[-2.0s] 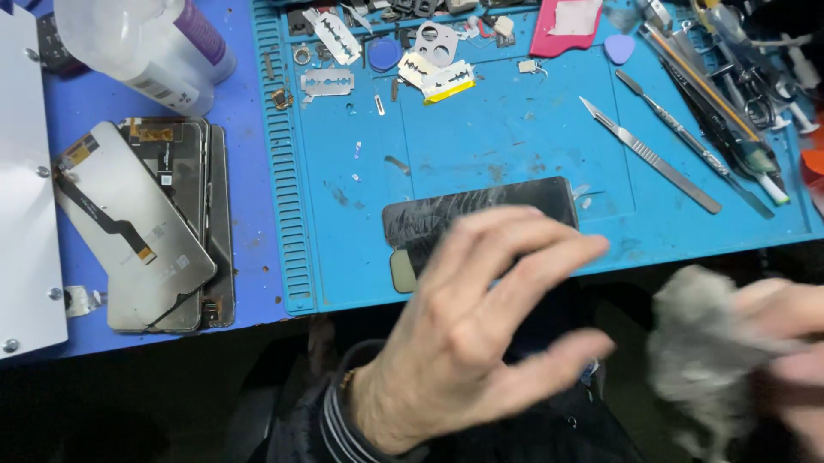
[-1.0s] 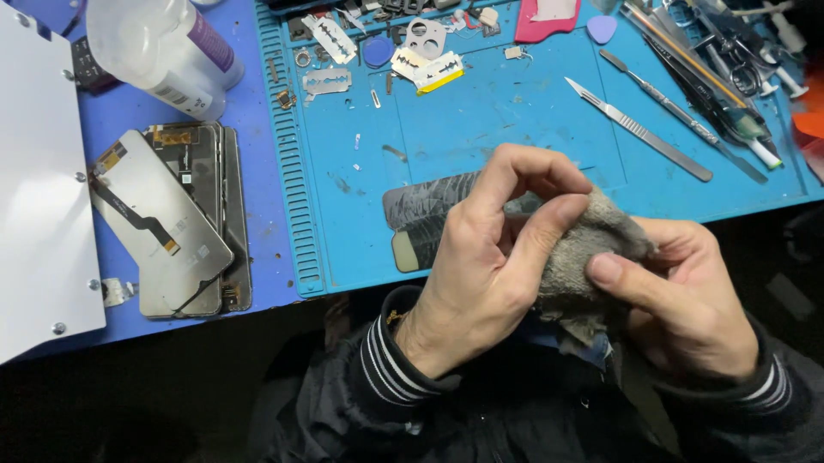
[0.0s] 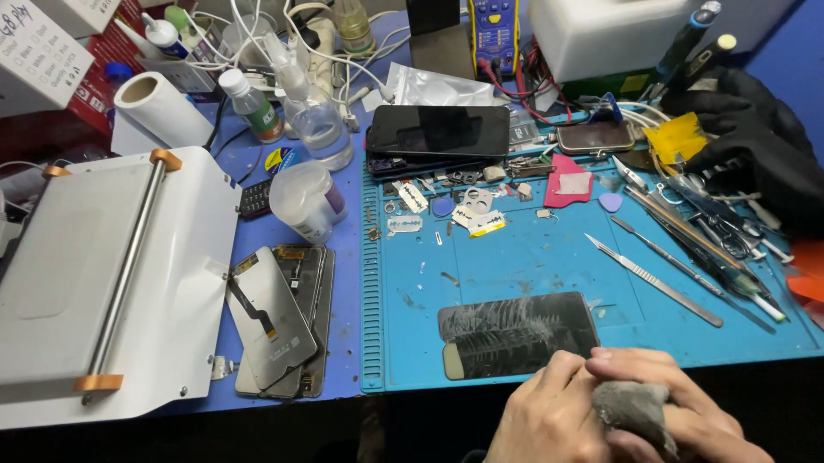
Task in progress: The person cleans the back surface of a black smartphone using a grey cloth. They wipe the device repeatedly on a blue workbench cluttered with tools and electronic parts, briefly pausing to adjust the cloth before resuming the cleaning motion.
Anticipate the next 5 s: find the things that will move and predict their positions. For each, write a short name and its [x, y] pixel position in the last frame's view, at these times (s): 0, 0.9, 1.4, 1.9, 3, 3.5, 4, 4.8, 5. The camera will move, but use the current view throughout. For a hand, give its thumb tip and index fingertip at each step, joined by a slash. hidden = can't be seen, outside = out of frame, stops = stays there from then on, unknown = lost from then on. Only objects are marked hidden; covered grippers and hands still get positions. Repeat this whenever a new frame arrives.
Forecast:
grey cloth: [633, 412] [627, 380] [618, 352] [621, 349] [638, 372] [634, 379] [636, 368] [651, 401] [644, 379]
black smartphone panel: [519, 336] [522, 343] [525, 344] [524, 347] [532, 346] stops
left hand: [596, 393]/[605, 393] [578, 375]/[537, 309] [585, 381]/[540, 309] [587, 386]/[541, 311] [593, 386]/[546, 312] stops
right hand: [611, 436]/[600, 411] [652, 416]/[624, 384] [636, 362]/[613, 352] [638, 355]/[612, 348] [659, 387]/[635, 372] [652, 387]/[626, 378] [655, 384]/[631, 368] [673, 421]/[640, 399] [657, 394]/[632, 377]

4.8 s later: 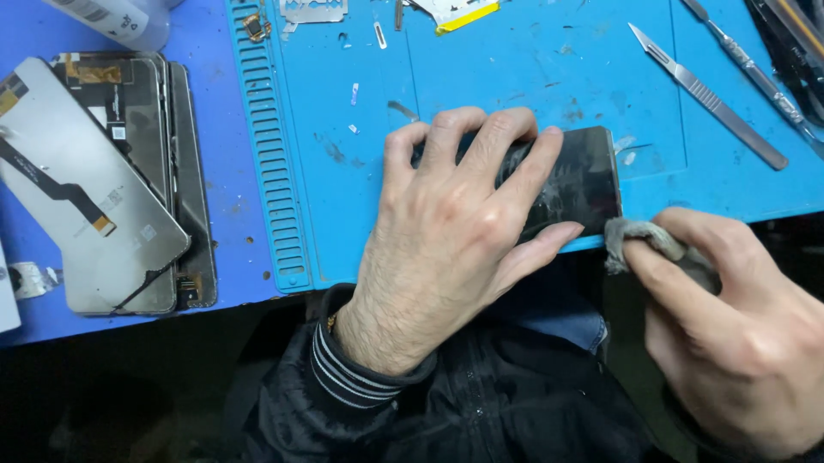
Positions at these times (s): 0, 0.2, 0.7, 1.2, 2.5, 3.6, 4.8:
grey cloth: [641, 242] [640, 216] [643, 220] [640, 225] [637, 181] [640, 198] [637, 171]
right hand: [661, 263]/[628, 240] [652, 233]/[624, 214] [672, 237]/[631, 217] [666, 243]/[625, 224] [651, 194]/[621, 182] [665, 207]/[628, 199] [657, 180]/[625, 173]

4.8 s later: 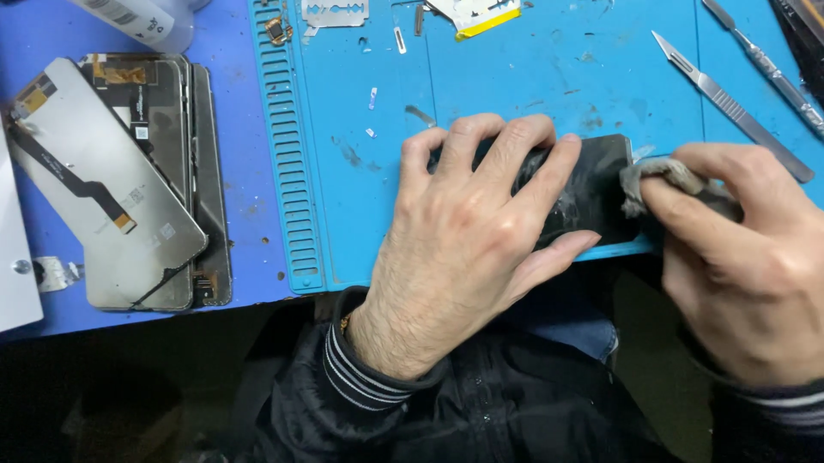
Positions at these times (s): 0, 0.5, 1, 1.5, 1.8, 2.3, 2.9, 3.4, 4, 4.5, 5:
grey cloth: [658, 179] [654, 176] [655, 181] [659, 182] [666, 204] [666, 212] [654, 193] [657, 200] [658, 205] [656, 187] [657, 190]
right hand: [679, 189]/[645, 181] [675, 190]/[642, 178] [675, 197]/[643, 183] [671, 195]/[645, 187] [672, 221]/[653, 205] [676, 224]/[651, 213] [673, 201]/[641, 191] [670, 214]/[646, 203] [674, 218]/[648, 206] [673, 197]/[639, 187] [673, 200]/[643, 189]

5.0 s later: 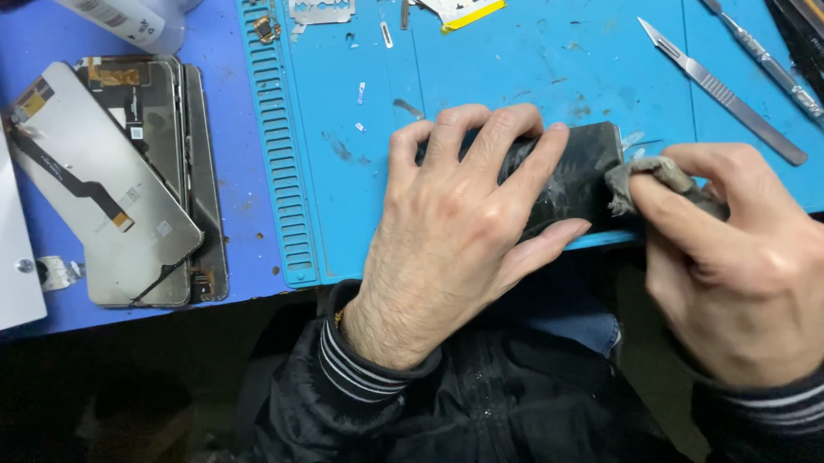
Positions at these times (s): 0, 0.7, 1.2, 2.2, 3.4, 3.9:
grey cloth: [645, 179] [645, 187] [647, 193] [654, 210] [647, 225] [724, 249]
right hand: [662, 188]/[631, 178] [662, 194]/[631, 184] [662, 203]/[630, 187] [663, 217]/[640, 204] [681, 239]/[635, 219] [711, 272]/[712, 260]

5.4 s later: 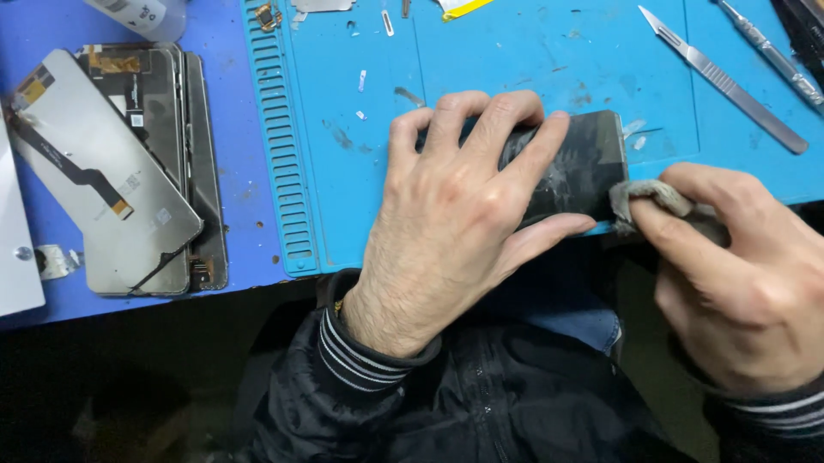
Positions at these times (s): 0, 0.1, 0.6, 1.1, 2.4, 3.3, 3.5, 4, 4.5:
grey cloth: [650, 202] [656, 227] [677, 221] [651, 207] [644, 179] [662, 194] [642, 178] [643, 185] [645, 195]
black smartphone panel: [519, 171] [525, 170] [523, 162] [517, 162] [515, 157] stops
left hand: [588, 222]/[553, 120] [593, 223]/[556, 120] [585, 196]/[552, 106] [581, 196]/[542, 104] stops
right hand: [683, 212]/[635, 198] [690, 249]/[646, 227] [687, 232]/[663, 214] [668, 225]/[636, 205] [662, 187]/[622, 175] [675, 206]/[646, 192] [662, 185]/[623, 171] [664, 196]/[625, 177] [658, 199]/[627, 187]

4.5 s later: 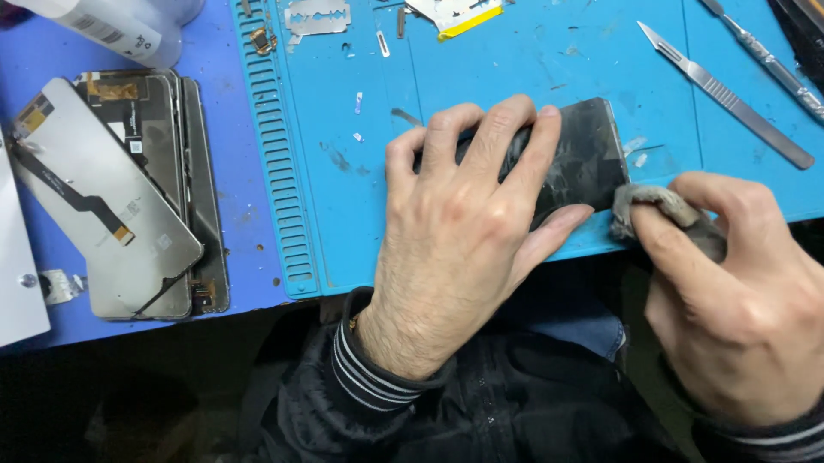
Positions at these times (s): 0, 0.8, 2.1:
grey cloth: [653, 208] [647, 190] [644, 198]
right hand: [666, 213]/[634, 200] [666, 196]/[632, 185] [670, 213]/[624, 192]

